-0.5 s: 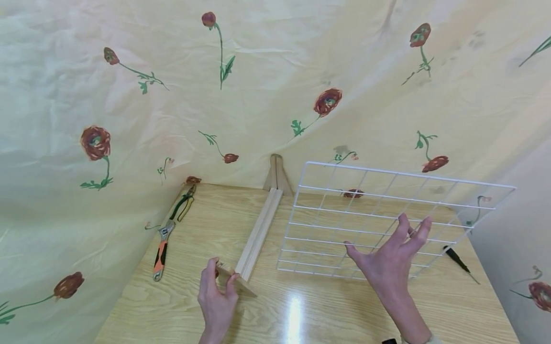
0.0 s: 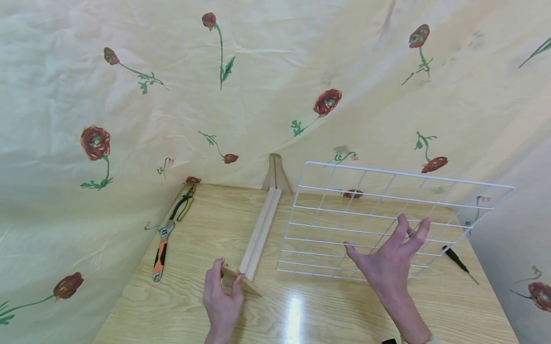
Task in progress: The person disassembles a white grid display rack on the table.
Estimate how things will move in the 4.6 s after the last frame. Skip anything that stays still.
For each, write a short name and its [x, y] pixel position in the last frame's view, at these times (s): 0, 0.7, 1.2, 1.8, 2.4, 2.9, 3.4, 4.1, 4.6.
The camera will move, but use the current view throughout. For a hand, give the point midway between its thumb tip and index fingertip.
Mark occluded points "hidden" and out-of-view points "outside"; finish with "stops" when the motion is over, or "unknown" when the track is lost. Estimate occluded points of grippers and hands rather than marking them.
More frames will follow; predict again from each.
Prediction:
white wire grid panel: [379, 229] [370, 233] [365, 241] [359, 243] [353, 243] [348, 246] [346, 248] stops
right hand: [382, 230] [377, 233] [373, 235] [367, 234] [360, 234] [355, 234] [352, 236] stops

